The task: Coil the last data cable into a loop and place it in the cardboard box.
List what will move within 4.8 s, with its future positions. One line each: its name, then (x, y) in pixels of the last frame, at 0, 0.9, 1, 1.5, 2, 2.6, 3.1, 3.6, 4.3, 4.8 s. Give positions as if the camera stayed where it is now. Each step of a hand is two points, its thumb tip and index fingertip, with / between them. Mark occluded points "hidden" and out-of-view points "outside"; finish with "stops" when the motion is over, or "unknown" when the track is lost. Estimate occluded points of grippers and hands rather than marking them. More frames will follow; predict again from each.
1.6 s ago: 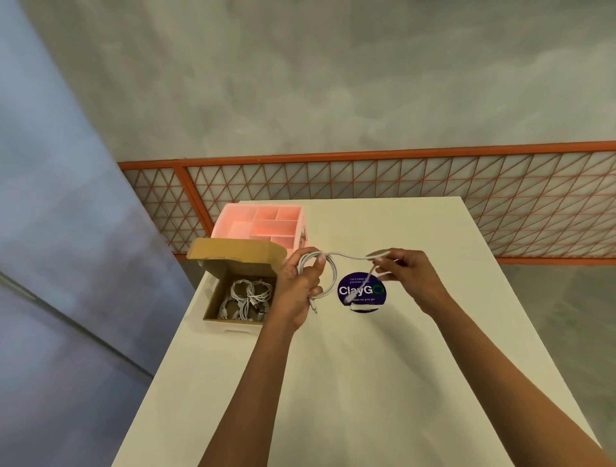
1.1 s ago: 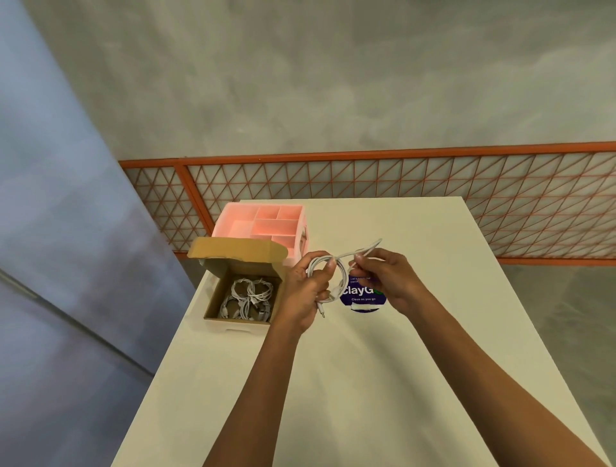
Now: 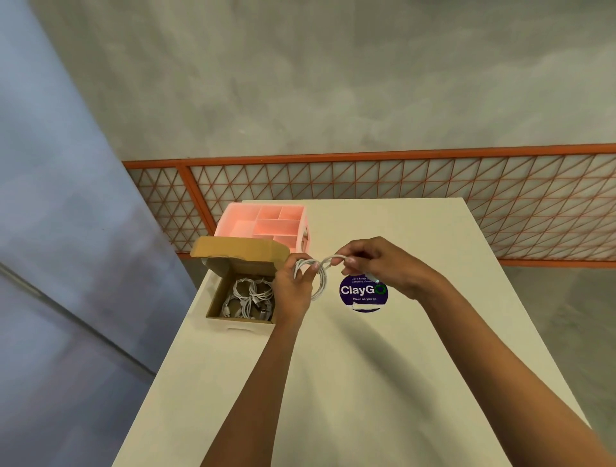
white data cable: (312, 274) (309, 271) (314, 272) (316, 274) (319, 267) (305, 259) (322, 265) (328, 266) (328, 266) (318, 263)
left hand: (318, 263)/(314, 261) (311, 257)/(306, 256) (315, 257)/(311, 257) (318, 260)/(316, 263) (333, 267)/(323, 252) (310, 249)/(304, 240) (331, 255)/(323, 247) (342, 258)/(334, 248) (344, 260)/(336, 247) (334, 253)/(327, 241)
right hand: (348, 259)/(332, 263) (369, 232)/(376, 256) (351, 241)/(373, 258) (335, 278)/(337, 287) (350, 260)/(353, 270) (371, 277)/(366, 286) (374, 257)/(366, 258) (371, 249)/(365, 248) (331, 274)/(328, 275) (336, 278)/(339, 274)

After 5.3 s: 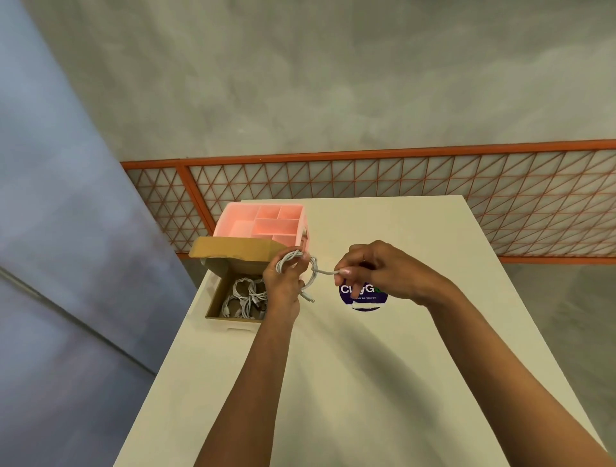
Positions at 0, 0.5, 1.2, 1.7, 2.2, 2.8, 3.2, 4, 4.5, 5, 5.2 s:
white data cable: (300, 268) (309, 268) (320, 270) (330, 267) (325, 269) (315, 267) (307, 267) (314, 268) (327, 267) (341, 277) (341, 277)
left hand: (311, 253)/(301, 248) (317, 260)/(308, 248) (334, 269)/(314, 251) (343, 262)/(335, 248) (339, 264)/(331, 254) (326, 257)/(319, 249) (320, 259)/(311, 250) (333, 273)/(318, 250) (345, 264)/(330, 247) (347, 262)/(331, 251) (350, 265)/(341, 252)
right hand: (341, 268)/(336, 282) (371, 242)/(364, 257) (387, 235)/(375, 240) (375, 252)/(364, 253) (345, 263)/(332, 274) (336, 280)/(328, 284) (343, 282)/(332, 290) (365, 261)/(360, 276) (373, 252)/(365, 251) (368, 253)/(359, 253) (368, 251)/(359, 251)

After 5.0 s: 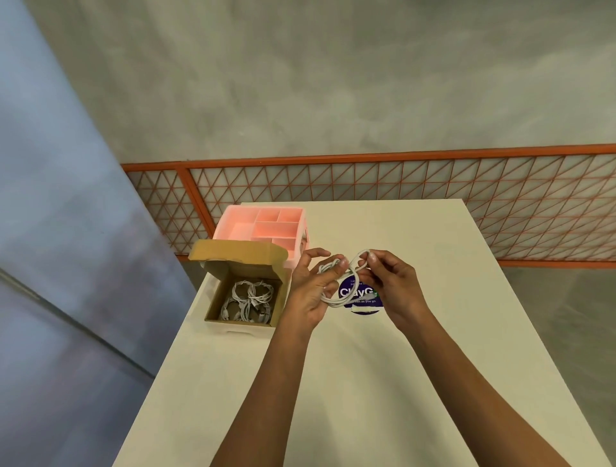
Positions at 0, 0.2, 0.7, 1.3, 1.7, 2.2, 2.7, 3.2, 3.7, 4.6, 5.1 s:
white data cable: (340, 280) (340, 281) (338, 285) (329, 285) (325, 285) (324, 289) (326, 282) (324, 277) (321, 274) (342, 247) (345, 249)
left hand: (346, 266)/(330, 254) (349, 269)/(341, 256) (350, 272)/(339, 262) (342, 270)/(329, 263) (341, 272)/(334, 267) (333, 271)/(338, 272) (340, 263)/(342, 259) (328, 254)/(328, 242) (322, 253)/(322, 246) (333, 254)/(338, 250) (336, 258)/(337, 255)
right hand: (368, 256)/(358, 257) (368, 255)/(358, 255) (365, 259)/(356, 261) (337, 274)/(328, 279) (346, 294)/(344, 291) (361, 293)/(344, 296) (352, 297)/(351, 307) (344, 291)/(336, 296) (342, 281)/(335, 283) (357, 266)/(354, 266) (348, 257)/(352, 257)

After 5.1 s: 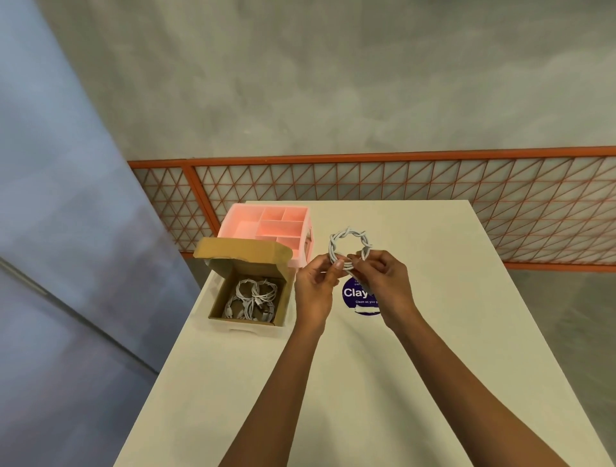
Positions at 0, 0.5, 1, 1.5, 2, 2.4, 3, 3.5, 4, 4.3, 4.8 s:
white data cable: (349, 249) (351, 255) (353, 263) (346, 269) (350, 272) (348, 275) (349, 279) (332, 288) (285, 308) (248, 292) (246, 286)
left hand: (341, 258)/(342, 255) (336, 260)/(336, 256) (334, 265)/(337, 260) (331, 271)/(335, 268) (333, 274)/(338, 275) (338, 281)/(347, 277) (349, 278)/(349, 280) (321, 288)/(319, 290) (272, 320)/(271, 310) (237, 307)/(237, 298) (243, 295)/(244, 291)
right hand: (352, 257)/(357, 257) (349, 267)/(359, 264) (345, 276)/(357, 274) (342, 286)/(350, 300) (353, 282)/(356, 270) (355, 278)/(353, 273) (363, 275)/(360, 279) (350, 286)/(347, 284) (308, 307)/(302, 304) (268, 296)/(264, 288) (268, 294)/(265, 286)

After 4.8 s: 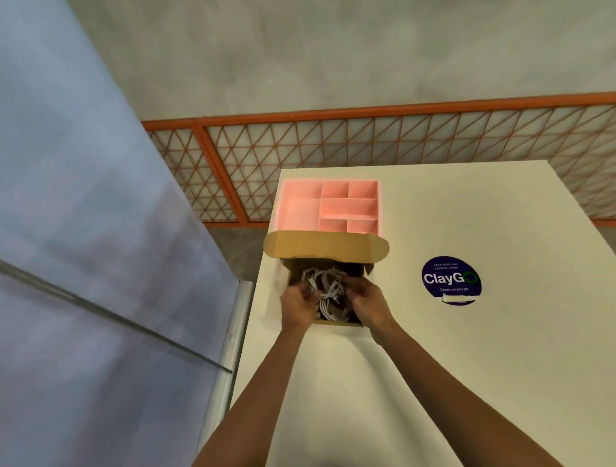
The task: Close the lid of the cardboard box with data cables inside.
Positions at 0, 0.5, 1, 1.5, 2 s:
brown cardboard box with hinged lid: (325, 278) (322, 275) (321, 283) (322, 290) (323, 289)
left hand: (317, 293)/(315, 286) (287, 252)/(262, 230) (278, 267)/(280, 251) (289, 313)/(289, 306) (286, 312)/(281, 304)
right hand: (350, 292)/(342, 281) (365, 254)/(393, 222) (369, 273)/(362, 244) (353, 319)/(350, 283) (356, 316)/(353, 289)

